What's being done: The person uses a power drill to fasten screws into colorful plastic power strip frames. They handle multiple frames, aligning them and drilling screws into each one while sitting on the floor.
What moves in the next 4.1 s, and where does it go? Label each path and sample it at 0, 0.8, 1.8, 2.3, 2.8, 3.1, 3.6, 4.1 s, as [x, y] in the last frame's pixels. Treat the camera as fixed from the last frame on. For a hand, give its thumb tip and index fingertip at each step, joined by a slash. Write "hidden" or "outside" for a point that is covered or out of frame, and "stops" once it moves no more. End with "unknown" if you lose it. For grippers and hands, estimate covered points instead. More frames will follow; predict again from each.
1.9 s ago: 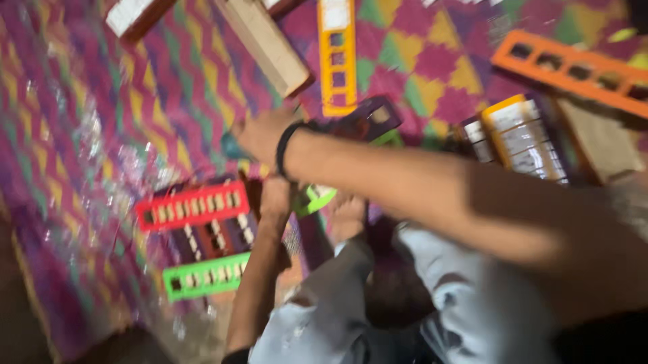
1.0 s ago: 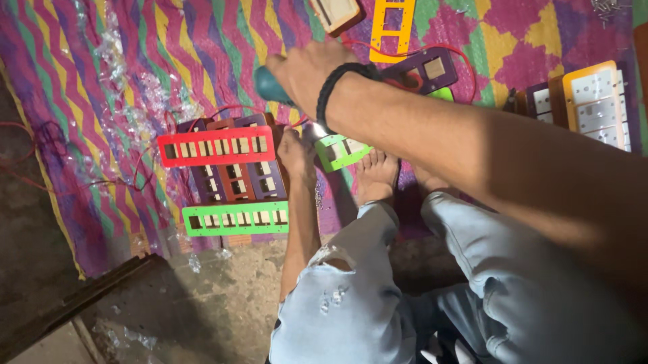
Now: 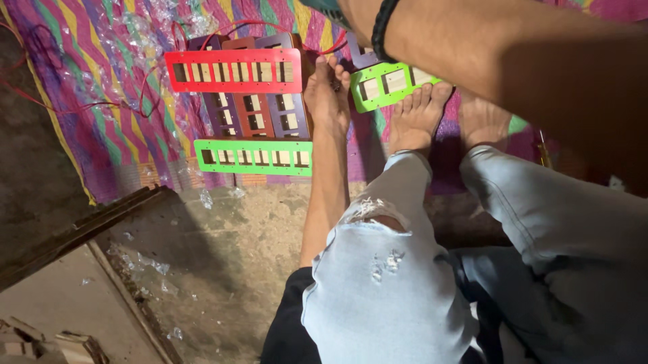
teal power drill: [326, 7] outside outside outside outside outside outside outside
handful of small screws: [335, 84] hidden hidden [383, 160] [348, 170] [329, 138] stops
left hand: [319, 57]/[330, 61] [337, 36]/[339, 31] [351, 24]/[352, 25] [380, 150]/[387, 146] [348, 156]/[349, 145] [335, 156]/[340, 141] [318, 160]/[328, 136] [371, 164]/[370, 156]
right hand: [452, 87]/[454, 76] [415, 103]/[416, 90] outside outside outside outside outside outside

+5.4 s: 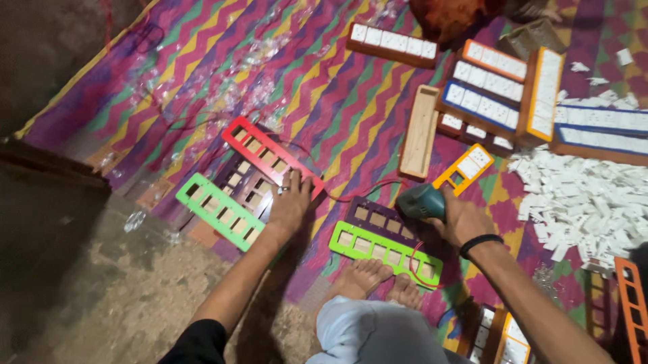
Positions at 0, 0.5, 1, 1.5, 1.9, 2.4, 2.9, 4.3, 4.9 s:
teal power drill: [422, 202] [417, 200] [418, 200] [417, 200] [424, 194] [433, 192] [427, 190] [431, 198] [436, 196]
red power strip frame box: [271, 157] [265, 166] [244, 183] [256, 180] [248, 186] stops
purple power strip frame box: [388, 223] [388, 223] [388, 223] [388, 223] [388, 223] [388, 223] [397, 227] [296, 211] [302, 179]
left hand: [308, 204]/[308, 177] [285, 193]/[305, 176] [280, 209]/[291, 191] [280, 206]/[286, 181] [326, 246]/[329, 211] [360, 226]/[359, 192] [363, 214]/[355, 191] [323, 252]/[323, 245] [336, 214]/[336, 219]
right hand: [431, 221]/[443, 187] [426, 218]/[438, 193] [424, 219]/[436, 194] [422, 219]/[435, 193] [430, 211]/[444, 191] [437, 210]/[457, 185] [433, 207]/[452, 186] [438, 215]/[457, 184] [443, 216]/[465, 185]

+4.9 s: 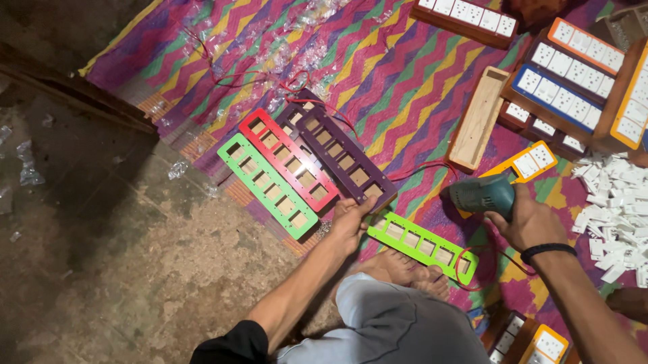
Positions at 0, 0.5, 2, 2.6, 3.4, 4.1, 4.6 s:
mint green power strip frame box: [267, 186] [267, 186] [267, 186] [268, 189] [302, 174] [292, 181] [290, 180]
purple power strip frame box: [345, 158] [329, 146] [322, 140] [340, 139] stops
left hand: [374, 198]/[374, 203] [364, 174]/[364, 182] [356, 177]/[357, 178] [281, 205]/[258, 195] [302, 210]/[283, 195] [312, 206]/[310, 194] [295, 199]/[307, 197]
right hand: [488, 216]/[519, 187] [487, 216]/[518, 188] [489, 217]/[522, 189] [491, 221]/[524, 194] [492, 223]/[526, 196] [493, 227]/[526, 204] [493, 228]/[526, 207]

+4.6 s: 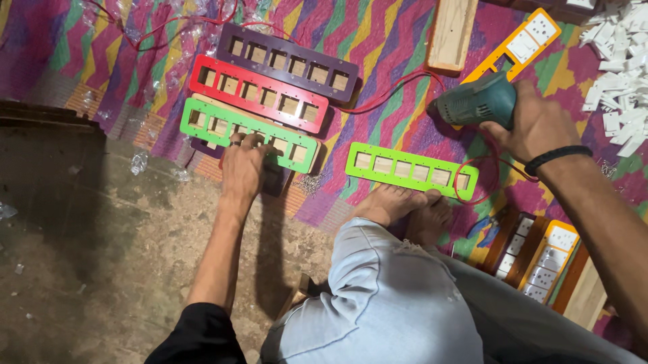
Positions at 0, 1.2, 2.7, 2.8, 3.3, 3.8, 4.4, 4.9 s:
mint green power strip frame box: [249, 135] [245, 124] [245, 148] [245, 148] [244, 147] [246, 146] [245, 148] [240, 155]
purple power strip frame box: [288, 63] [283, 60] [262, 81] stops
left hand: [261, 155]/[274, 149] [352, 97]/[329, 56] [306, 190]/[273, 168] [307, 189]/[273, 167] [306, 184]/[273, 165] [304, 188]/[273, 166] [302, 189]/[270, 165] [316, 194]/[282, 159]
right hand: [485, 128]/[521, 94] [489, 131]/[523, 88] [483, 133]/[515, 93] [483, 133]/[516, 92] [484, 133]/[517, 93] [484, 134]/[517, 95] [485, 131]/[513, 105] [477, 137]/[507, 102]

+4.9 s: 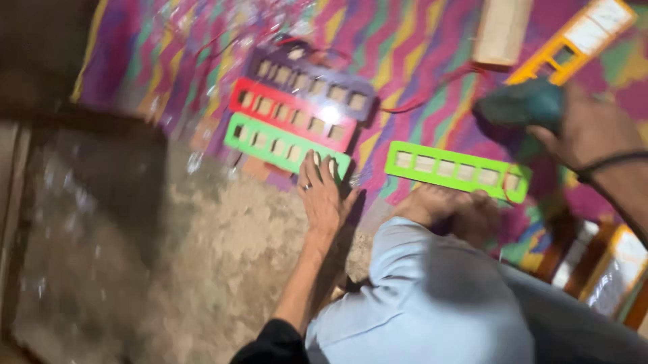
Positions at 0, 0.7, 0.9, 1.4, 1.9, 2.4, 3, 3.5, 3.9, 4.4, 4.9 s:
teal power drill: [522, 105] [525, 104] [526, 104] [528, 107] [519, 141] [528, 158] stops
lime green power strip frame box: [458, 172] [460, 180] [443, 185] [332, 114] hidden hidden hidden hidden hidden hidden [250, 107]
left hand: [359, 192]/[328, 157] [399, 199]/[404, 156] [392, 216]/[391, 169] [291, 179]/[259, 142] [399, 192]/[403, 168] [459, 222]/[478, 211] [465, 223]/[480, 214] [462, 228]/[473, 221] [475, 232]/[483, 226] [475, 221]/[480, 217] [429, 180]/[432, 173]
right hand: [535, 132]/[570, 95] [538, 132]/[570, 98] [541, 132]/[572, 94] [537, 137]/[569, 104] [544, 166]/[558, 170] [644, 360]/[647, 359] outside outside outside outside outside

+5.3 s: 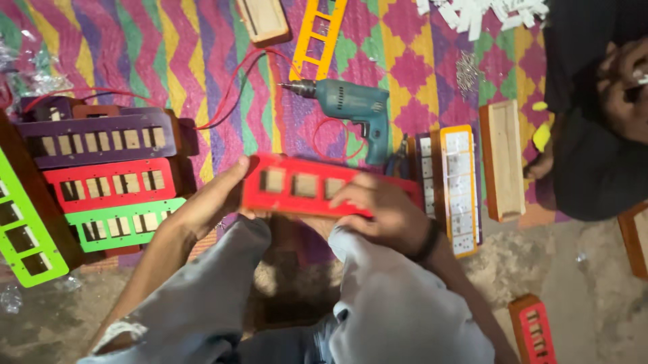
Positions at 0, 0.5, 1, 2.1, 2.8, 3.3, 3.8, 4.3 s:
teal power drill: [352, 103] [355, 98] [369, 66] [406, 25] [379, 65] [383, 68] [354, 86] [340, 100]
red power strip frame box: [326, 189] [267, 182] [282, 153] [262, 133] [256, 141] stops
left hand: [246, 164]/[273, 184] [221, 203]/[230, 183] [250, 156]/[260, 141] [293, 125]/[290, 120] [322, 128]/[330, 114] [324, 126]/[332, 113] [325, 123]/[331, 114] [324, 120]/[330, 115]
right hand: [339, 220]/[333, 201] [366, 129]/[388, 113] [390, 94]/[391, 78] [451, 53]/[468, 1] [425, 89]/[439, 38] [427, 92]/[443, 47] [388, 112]/[398, 47] [371, 118]/[371, 63]

